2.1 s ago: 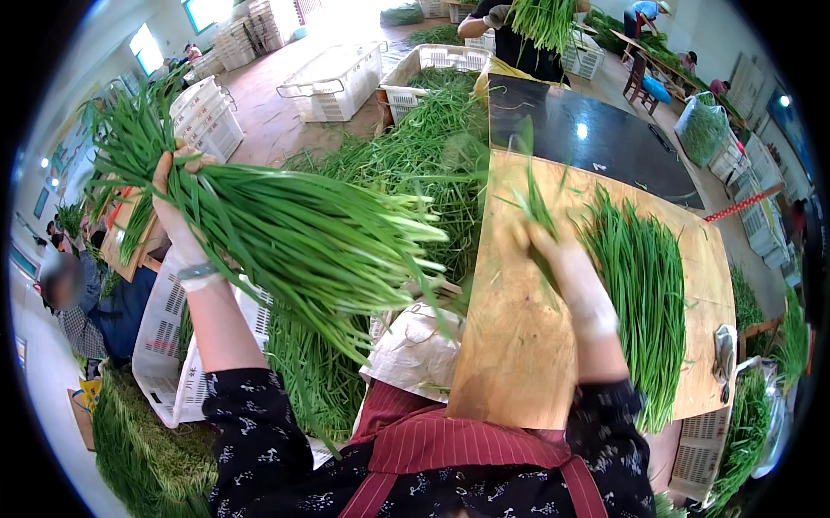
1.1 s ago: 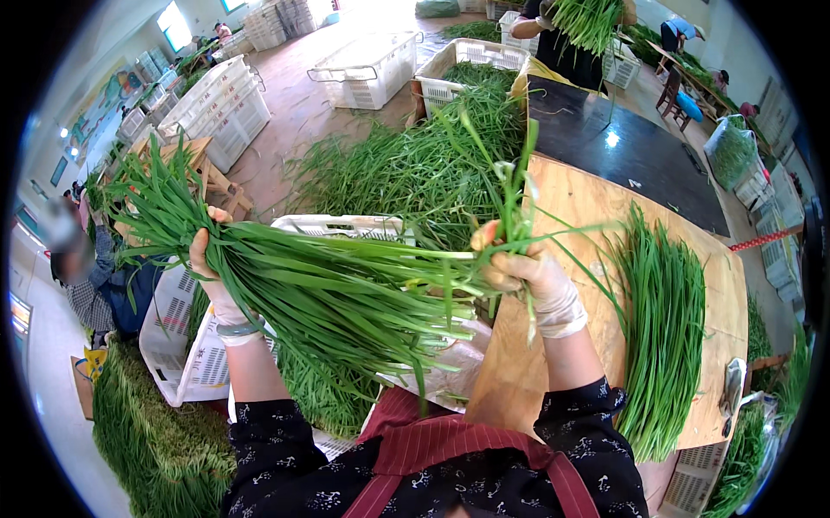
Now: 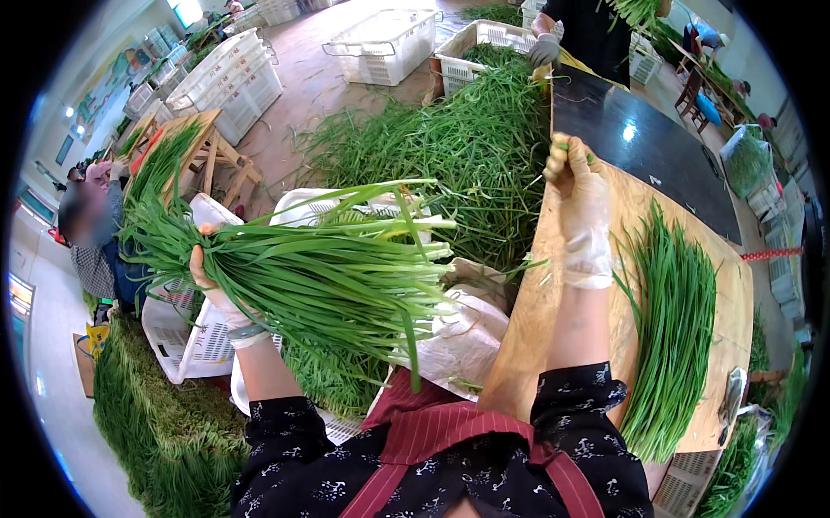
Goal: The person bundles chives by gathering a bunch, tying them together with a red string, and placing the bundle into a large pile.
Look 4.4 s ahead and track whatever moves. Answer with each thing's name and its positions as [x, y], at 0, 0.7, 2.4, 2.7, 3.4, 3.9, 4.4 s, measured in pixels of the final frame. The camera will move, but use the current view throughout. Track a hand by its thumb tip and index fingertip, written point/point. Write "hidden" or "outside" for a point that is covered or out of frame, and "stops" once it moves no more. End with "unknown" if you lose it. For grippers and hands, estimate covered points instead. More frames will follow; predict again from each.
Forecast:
large bunch of green chives: [292, 269] [284, 281] [295, 293] [290, 293] [299, 280] [302, 281] [298, 273]
left hand: [196, 247]/[208, 229] [188, 267]/[191, 247] [211, 281]/[210, 252] [203, 265]/[209, 244] [212, 273]/[222, 248] [216, 279]/[222, 257] [232, 265]/[246, 239]
right hand: [548, 142]/[538, 142] [447, 206]/[434, 218] [382, 241]/[391, 240] [509, 175]/[521, 162] [404, 176]/[406, 168] [557, 162]/[546, 150] [442, 221]/[452, 202]

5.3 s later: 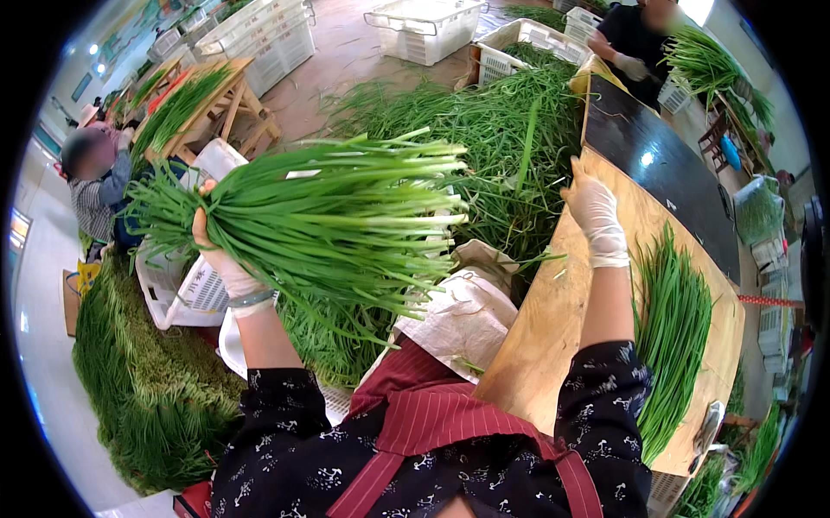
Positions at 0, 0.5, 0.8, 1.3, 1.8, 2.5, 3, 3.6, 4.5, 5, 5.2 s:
large bunch of green chives: [301, 214] [298, 228] [304, 219] [312, 214] [318, 189] [317, 179] [317, 165] [329, 183] [335, 214] [340, 221] [338, 229]
left hand: [197, 212]/[206, 190] [197, 221]/[203, 193] [203, 223]/[214, 194] [207, 205]/[223, 175] [219, 205]/[234, 184] [219, 208]/[231, 188] [216, 194]/[223, 182] [225, 202]/[240, 181] [234, 218]/[256, 192] [238, 220]/[259, 193] [237, 227]/[250, 200]
right hand: [558, 177]/[568, 160] [602, 106]/[599, 107] [464, 199]/[450, 184] [441, 213]/[430, 197] [430, 230]/[432, 205] [478, 233]/[469, 205] [513, 266]/[507, 270] [569, 176]/[536, 183] [443, 179]/[438, 148] [465, 185]/[461, 182] [463, 212]/[458, 207]

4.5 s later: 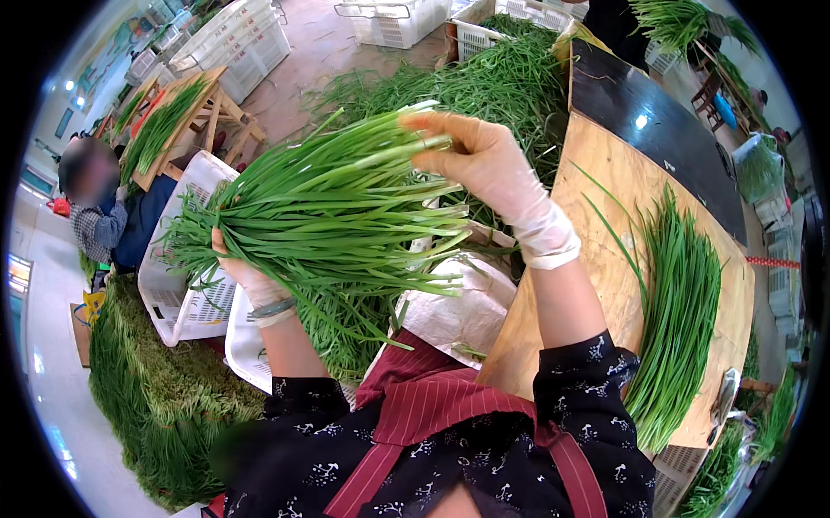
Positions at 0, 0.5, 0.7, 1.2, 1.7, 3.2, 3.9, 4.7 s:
large bunch of green chives: [318, 210] [324, 216] [322, 225] [314, 239] [308, 210] [300, 107] [336, 138] [320, 177]
left hand: [216, 228]/[235, 198] [220, 229]/[239, 199] [220, 237]/[231, 207] [214, 247]/[219, 216] [206, 230]/[226, 204] [200, 152]/[218, 132] [241, 163]/[247, 152] [226, 199]/[246, 172]
right hand: [417, 161]/[408, 128] [445, 165]/[442, 161] [446, 193]/[441, 188] [514, 101]/[521, 83] [526, 66]/[528, 54] [467, 256]/[467, 232] [507, 336]/[506, 346] [656, 222]/[625, 225]

